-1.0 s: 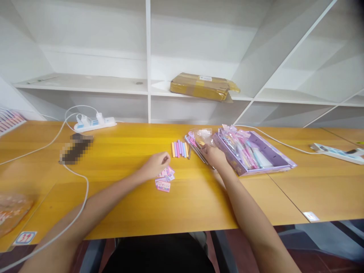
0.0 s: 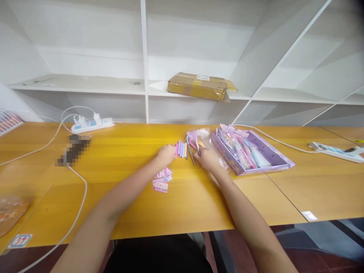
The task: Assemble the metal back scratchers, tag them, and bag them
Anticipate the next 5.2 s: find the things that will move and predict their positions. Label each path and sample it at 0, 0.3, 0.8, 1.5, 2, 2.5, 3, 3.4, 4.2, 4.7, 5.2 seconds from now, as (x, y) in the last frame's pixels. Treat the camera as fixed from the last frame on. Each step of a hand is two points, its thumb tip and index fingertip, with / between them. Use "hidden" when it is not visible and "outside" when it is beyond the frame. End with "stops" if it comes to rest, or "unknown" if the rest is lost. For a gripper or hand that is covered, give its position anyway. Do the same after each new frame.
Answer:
metal back scratcher with purple claw: (197, 145) (203, 141) (188, 155) (185, 162) (186, 162) (183, 165) (183, 167) (180, 167) (174, 168) (171, 171) (169, 176)
purple handle grip: hidden hidden hidden (151, 175) (153, 176) (151, 178) (150, 180) (150, 181) (148, 178) (148, 180) (150, 183)
right hand: (196, 152)/(198, 154) (198, 142)/(198, 151) (190, 148)/(185, 156) (187, 155)/(182, 162) (186, 157)/(179, 164) (182, 160)/(175, 168) (178, 164)/(169, 173) (173, 166)/(164, 174) (188, 154)/(187, 163) (184, 158)/(185, 167) (178, 163)/(181, 173)

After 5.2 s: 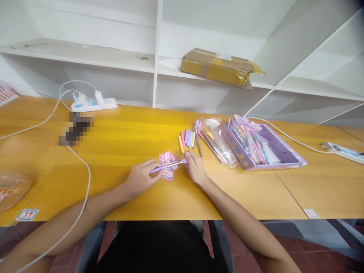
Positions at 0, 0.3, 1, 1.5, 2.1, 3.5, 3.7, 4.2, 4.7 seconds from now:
metal back scratcher with purple claw: (175, 164) (174, 166) (172, 163) (172, 162) (188, 169) (194, 163) (177, 168) (174, 177) (172, 177)
purple handle grip: (155, 170) (157, 172) (156, 166) (134, 168) (107, 170) (127, 169) (157, 171) (153, 180) (150, 177)
left hand: (162, 170)/(163, 169) (163, 171)/(164, 170) (164, 167)/(164, 166) (159, 168)/(160, 164) (110, 168)/(100, 171) (121, 172)/(121, 175) (146, 176)/(143, 178) (147, 183)/(142, 185) (143, 181)/(139, 180)
right hand: (186, 152)/(187, 162) (184, 154)/(186, 164) (183, 154)/(183, 159) (185, 161)/(182, 160) (265, 168)/(256, 162) (251, 164)/(246, 162) (203, 171)/(198, 173) (191, 177)/(193, 182) (189, 180)/(193, 185)

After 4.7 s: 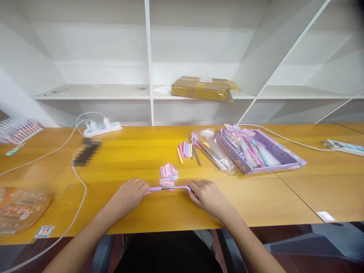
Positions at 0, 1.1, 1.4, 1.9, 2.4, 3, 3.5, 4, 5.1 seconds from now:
metal back scratcher with purple claw: (173, 187) (191, 177) (194, 177) (194, 176) (177, 187) (174, 192) (178, 176) (196, 183) (177, 158)
purple handle grip: (154, 189) (117, 180) (117, 181) (128, 182) (159, 193) (152, 194) (108, 178) (104, 188) (162, 166)
left hand: (148, 192)/(144, 192) (112, 183)/(109, 185) (112, 183)/(109, 186) (123, 183)/(121, 187) (151, 198)/(152, 200) (143, 196)/(144, 197) (103, 182)/(102, 185) (92, 188)/(91, 191) (160, 170)/(156, 173)
right hand: (190, 188)/(194, 193) (260, 179)/(260, 181) (264, 181)/(263, 183) (258, 176)/(257, 179) (192, 186)/(195, 191) (189, 193)/(193, 199) (242, 179)/(241, 182) (282, 185)/(284, 189) (191, 154)/(195, 158)

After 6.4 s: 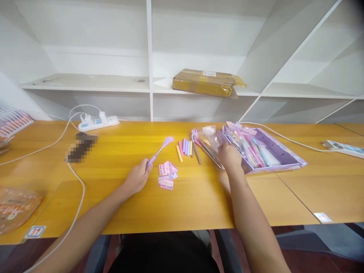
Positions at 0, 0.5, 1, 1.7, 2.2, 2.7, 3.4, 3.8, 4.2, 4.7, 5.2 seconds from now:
metal back scratcher with purple claw: (160, 149) (163, 153) (169, 158) (176, 154) (175, 158) (172, 161) (162, 166) (164, 168) (156, 162) (151, 162) (153, 160)
purple handle grip: (151, 161) (156, 163) (161, 168) (173, 177) (183, 184) (178, 171) (173, 170) (170, 169) (168, 169) stops
clear plastic sleeve bag: (213, 139) (185, 126) (144, 154) (125, 150) (121, 166) (139, 160) (139, 160) (143, 160) (144, 157) (143, 158) (142, 152)
left hand: (152, 164)/(151, 167) (158, 171)/(163, 170) (165, 179)/(164, 183) (138, 154)/(140, 158) (151, 166)/(152, 167) (151, 163)/(152, 162) (144, 157)/(146, 159) (151, 163)/(151, 162) (144, 157)/(144, 157) (145, 158)/(145, 158) (151, 162)/(156, 164)
right hand: (220, 147)/(222, 147) (200, 145)/(199, 147) (168, 167)/(166, 168) (180, 162)/(177, 161) (174, 166)/(166, 162) (169, 169)/(169, 172) (169, 170)/(172, 177) (167, 171)/(169, 177) (168, 169)/(171, 176) (166, 171)/(166, 177) (164, 172)/(164, 177)

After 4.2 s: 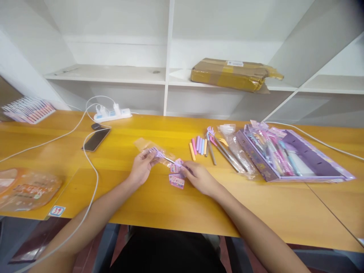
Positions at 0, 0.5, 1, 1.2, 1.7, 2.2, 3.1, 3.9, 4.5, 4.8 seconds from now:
metal back scratcher with purple claw: (168, 159) (163, 157) (165, 156) (162, 158) (158, 153) (159, 152) (165, 155) (168, 153) (173, 188) (171, 204)
purple handle grip: (180, 166) (176, 165) (178, 168) (174, 168) (173, 169) (171, 172) (174, 174) (174, 174) (170, 214) (166, 234)
clear plastic sleeve bag: (156, 152) (154, 153) (155, 147) (150, 147) (151, 147) (157, 151) (164, 155) (167, 153) (174, 194) (170, 213)
left hand: (156, 152)/(156, 152) (157, 153)/(156, 153) (163, 158)/(167, 160) (154, 150)/(155, 150) (153, 150)/(153, 152) (168, 166)/(168, 164) (171, 169)/(176, 166) (174, 175)/(175, 172) (170, 170)/(170, 165) (172, 172)/(173, 165)
right hand: (181, 167)/(183, 174) (179, 168)/(178, 174) (176, 169)/(175, 174) (177, 172)/(175, 169) (178, 177)/(180, 173) (173, 184)/(177, 174) (178, 175)/(180, 176) (178, 174)/(182, 183) (174, 189)/(175, 190) (184, 163)/(184, 173)

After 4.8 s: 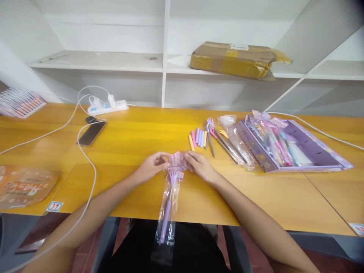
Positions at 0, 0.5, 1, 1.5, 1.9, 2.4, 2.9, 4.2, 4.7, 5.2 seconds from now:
pink printed tag card: hidden hidden hidden (180, 157) (181, 160) (176, 160) (178, 155) (172, 160) (171, 161) (176, 163)
left hand: (171, 165)/(171, 158) (174, 171)/(175, 158) (173, 166)/(175, 159) (171, 166)/(171, 160) (171, 164)/(172, 162) (167, 156)/(168, 157) (172, 164)/(173, 158) stops
right hand: (183, 156)/(183, 165) (179, 166)/(181, 163) (179, 162)/(179, 163) (179, 163)/(177, 152) (182, 157)/(183, 157) (184, 162)/(185, 159) (181, 156)/(184, 155) (181, 160)/(174, 156) (181, 163)/(175, 166) (174, 166)/(174, 164)

